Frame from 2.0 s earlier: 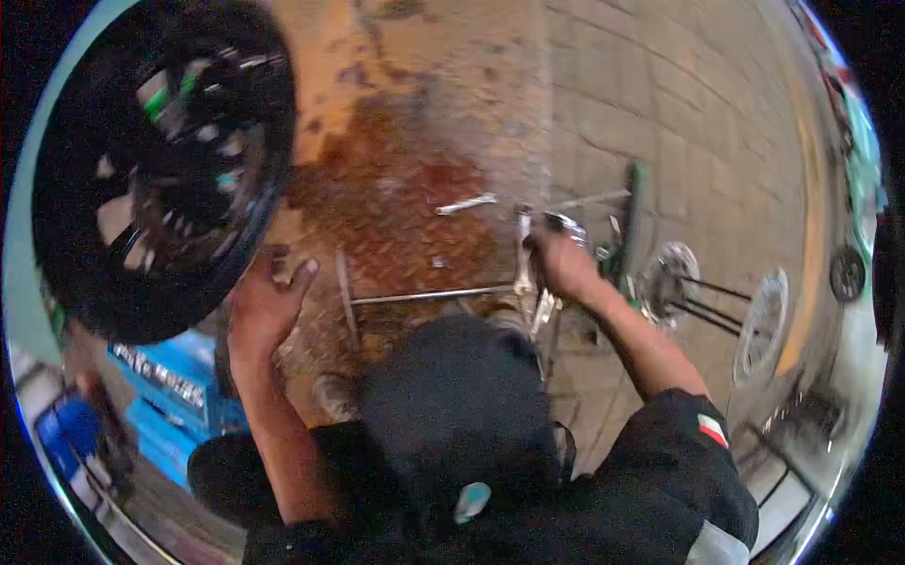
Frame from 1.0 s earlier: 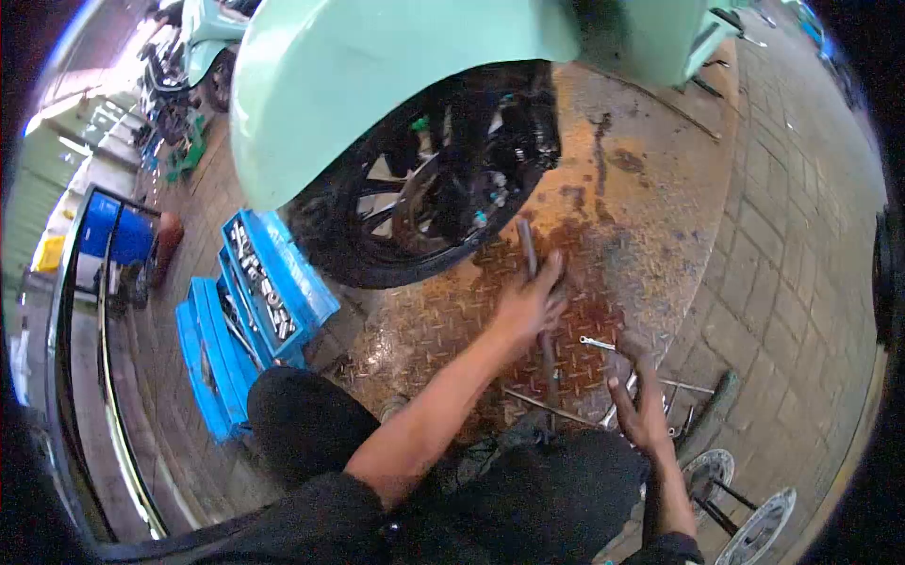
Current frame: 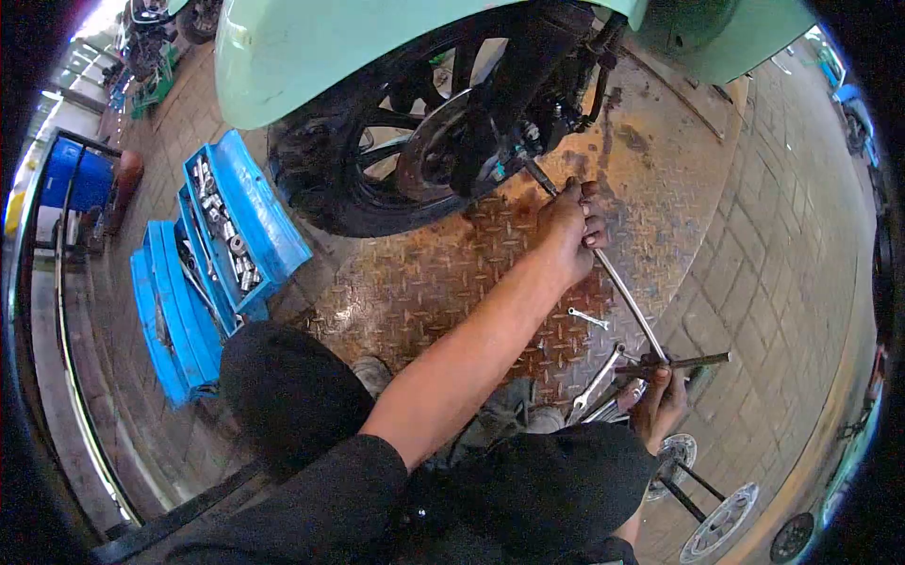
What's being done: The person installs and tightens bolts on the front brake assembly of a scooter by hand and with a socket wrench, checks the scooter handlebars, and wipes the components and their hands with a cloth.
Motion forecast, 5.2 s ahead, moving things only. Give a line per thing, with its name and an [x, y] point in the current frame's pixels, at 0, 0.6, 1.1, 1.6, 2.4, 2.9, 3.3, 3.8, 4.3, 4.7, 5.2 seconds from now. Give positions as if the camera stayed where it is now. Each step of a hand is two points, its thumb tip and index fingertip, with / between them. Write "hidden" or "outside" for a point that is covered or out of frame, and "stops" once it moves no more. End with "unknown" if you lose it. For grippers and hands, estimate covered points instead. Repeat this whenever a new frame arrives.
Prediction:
T-handle socket wrench: [611, 273] [596, 257] [608, 272] [611, 272] [597, 260] [622, 264] [600, 246] [594, 243] [601, 253] [613, 236] [623, 248]
left hand: [571, 181]/[590, 191] [638, 274]/[646, 312] [643, 272]/[647, 312] [640, 261]/[648, 288] [622, 247]/[639, 269] [563, 173]/[583, 166] [531, 164]/[546, 152] [536, 174]/[546, 154] [594, 210]/[613, 207] [605, 193]/[616, 222] [641, 219]/[634, 271]
right hand: [663, 368]/[654, 377] [665, 357]/[639, 365] [653, 353]/[639, 354] [660, 397]/[662, 366] [648, 354]/[642, 354] [652, 367]/[662, 373] [631, 369]/[654, 357] [627, 373]/[653, 346] [689, 329]/[658, 353] [671, 371]/[699, 350] [674, 384]/[691, 365]

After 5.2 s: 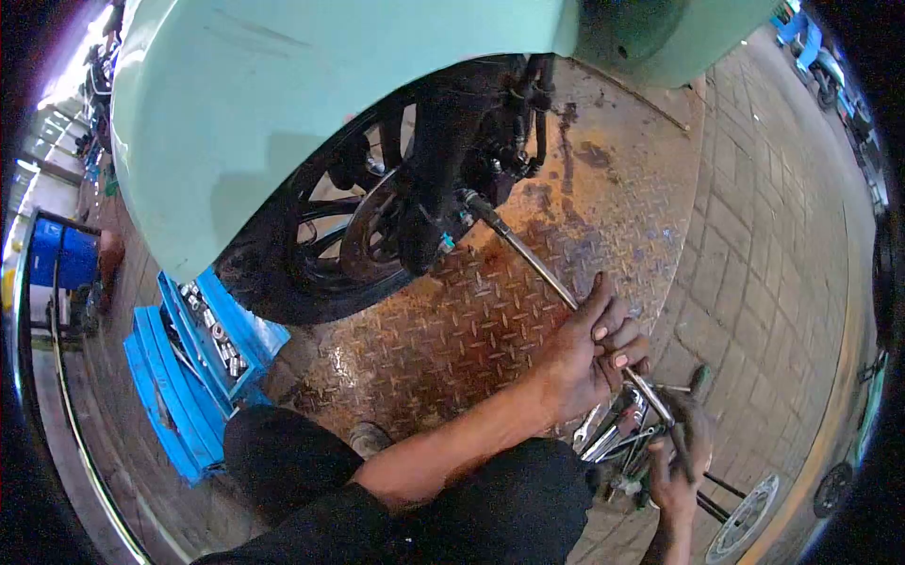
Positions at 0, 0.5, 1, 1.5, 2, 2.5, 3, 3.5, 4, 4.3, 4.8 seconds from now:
T-handle socket wrench: [583, 314] [582, 312] [587, 302] [589, 294] [594, 306] [604, 289] [592, 289] [613, 312] [580, 315] [573, 317] [575, 306]
left hand: [600, 276]/[597, 337] [597, 278]/[595, 334] [583, 259]/[584, 309] [582, 264]/[599, 298] [746, 446]/[756, 423] [767, 311]/[764, 308] [778, 324]/[756, 302] [633, 351]/[610, 317] [581, 349]/[570, 312] [592, 369]/[591, 318] [754, 375]/[754, 364]
right hand: [656, 435]/[676, 406] [652, 429]/[665, 409] [685, 399]/[658, 409] [646, 385]/[647, 387] [745, 365]/[754, 366] [660, 395]/[658, 381] [695, 397]/[656, 405] [693, 393]/[677, 400] [624, 386]/[635, 385] [613, 388]/[615, 394] [639, 412]/[628, 414]

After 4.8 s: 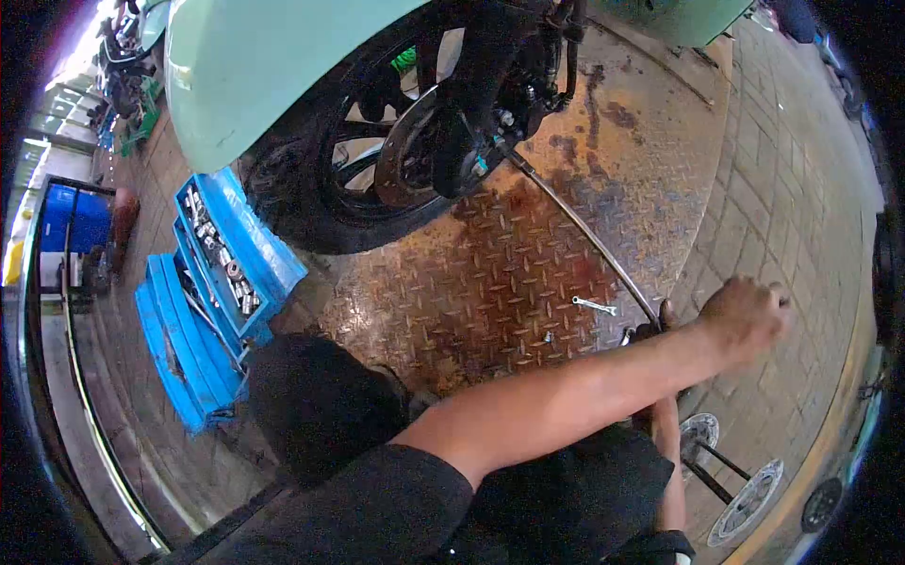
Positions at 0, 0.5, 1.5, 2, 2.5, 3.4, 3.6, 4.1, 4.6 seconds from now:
T-handle socket wrench: [600, 247] [609, 253] [605, 239] [594, 233] [657, 305] [655, 234] stops
small metal bolt: [549, 338] [549, 338] [549, 338] [549, 338] [549, 336] [549, 334] [549, 333] [635, 199] [568, 44]
left hand: [775, 327]/[776, 317] [756, 270]/[756, 271] [639, 326]/[674, 292] [677, 371]/[702, 366] [616, 326]/[621, 290] [602, 130]/[541, 84] [586, 71]/[552, 60] [577, 49]/[584, 54] [593, 67]/[593, 61]
right hand: [662, 357]/[649, 363] [681, 363]/[660, 361] [678, 314]/[684, 309] [669, 328]/[671, 323] [683, 360]/[690, 344] [547, 342]/[541, 328] [547, 339]/[544, 331] [634, 205]/[643, 187] [582, 57]/[591, 46]

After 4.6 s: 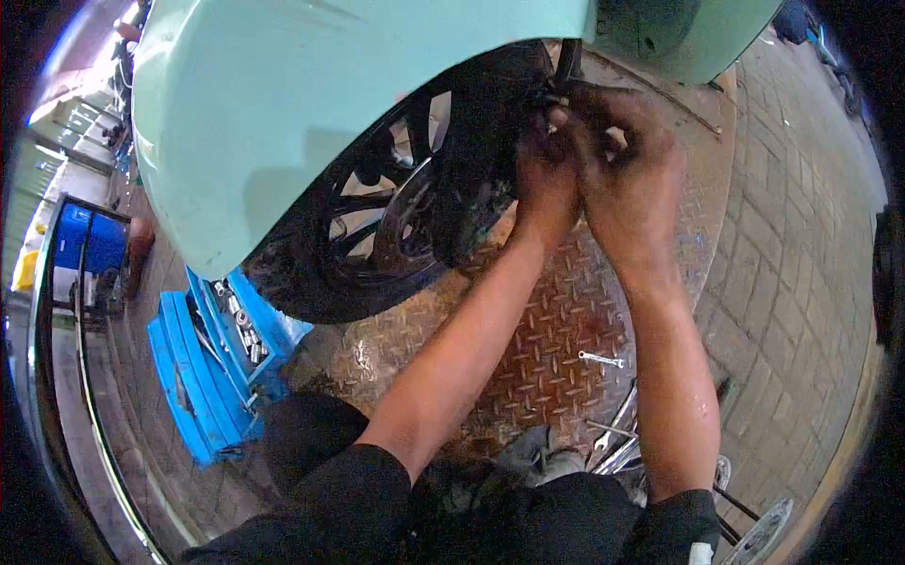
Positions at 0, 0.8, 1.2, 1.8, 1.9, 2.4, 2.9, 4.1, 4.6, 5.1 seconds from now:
T-handle socket wrench: [617, 429] [617, 429] [617, 429] [617, 429] [617, 429] [617, 429] [617, 429] [617, 429] [617, 429] [657, 374]
small metal bolt: [557, 107] [538, 102] [539, 100] [528, 96] [525, 98] [530, 97] [527, 104] hidden hidden hidden
left hand: [588, 127]/[589, 119] [524, 113]/[565, 121] [529, 99]/[567, 108] [522, 98]/[562, 104] [520, 100]/[560, 106] [527, 101]/[565, 104] [524, 97]/[563, 99] [487, 95]/[537, 86] [521, 160]/[559, 151] [604, 281]/[611, 297]
right hand: [573, 121]/[584, 105] [544, 115]/[563, 106] [541, 115]/[560, 107] [533, 116]/[550, 111] [531, 116]/[546, 107] [530, 116]/[553, 104] [533, 120]/[550, 108] [568, 118]/[572, 120] [651, 262]/[663, 251] [635, 426]/[650, 410]

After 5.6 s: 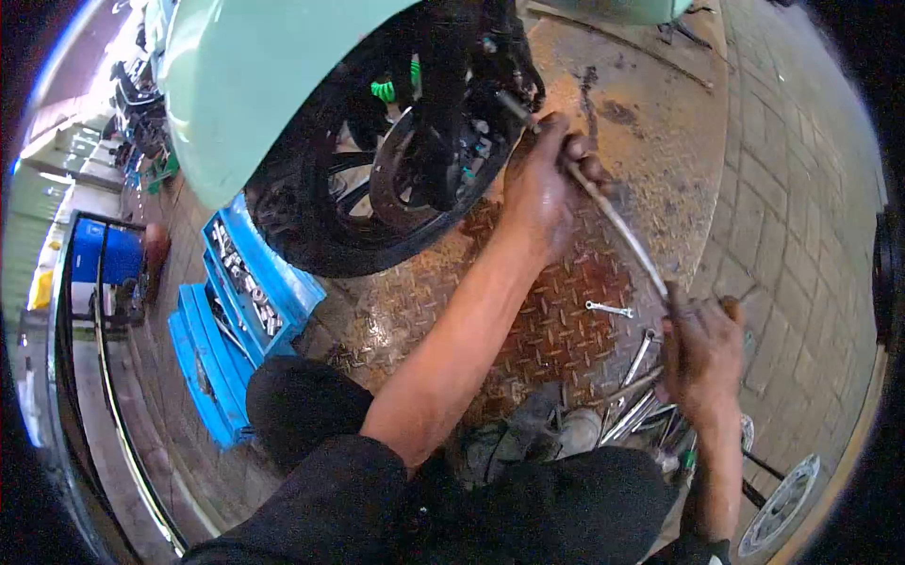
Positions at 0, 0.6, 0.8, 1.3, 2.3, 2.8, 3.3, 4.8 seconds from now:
T-handle socket wrench: [617, 220] [656, 151] [648, 146] [682, 137] [707, 162] [687, 124] [676, 139] [667, 134]
left hand: [553, 116]/[574, 131] [555, 43]/[580, 69] [564, 49]/[582, 70] [715, 119]/[743, 173] [686, 116]/[719, 148] [654, 82]/[677, 102] [632, 80]/[660, 103] [579, 55]/[617, 78]
right hand: [672, 325]/[674, 287] [762, 263]/[758, 214] [742, 243]/[742, 206] [815, 242]/[828, 209] [826, 248]/[815, 223] [770, 328]/[764, 304] [832, 267]/[826, 232] [788, 279]/[813, 231]

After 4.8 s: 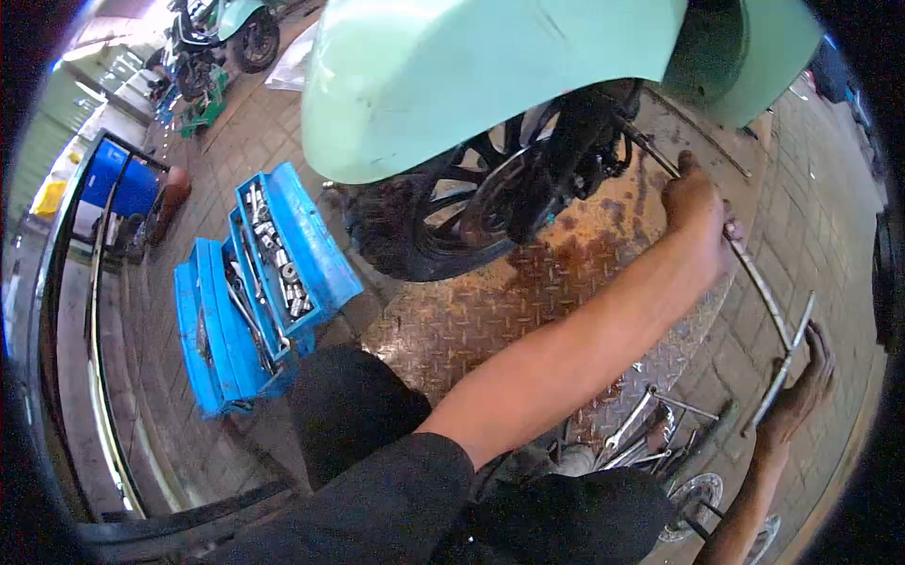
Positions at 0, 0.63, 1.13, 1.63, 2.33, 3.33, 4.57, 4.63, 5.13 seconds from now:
T-handle socket wrench: [730, 237] [735, 240] [739, 241] [766, 257] hidden [710, 388] stops
dirty grey cloth: [523, 462] [523, 462] [523, 462] [523, 462] [523, 462] [741, 371] [643, 136] [638, 139] [603, 234]
left hand: [684, 154]/[707, 183] [684, 154]/[704, 177] [684, 143]/[703, 168] [637, 145]/[659, 166] unknown
right hand: [785, 361]/[812, 329] [794, 355]/[813, 329] [827, 335]/[850, 324] [788, 285]/[790, 274] unknown

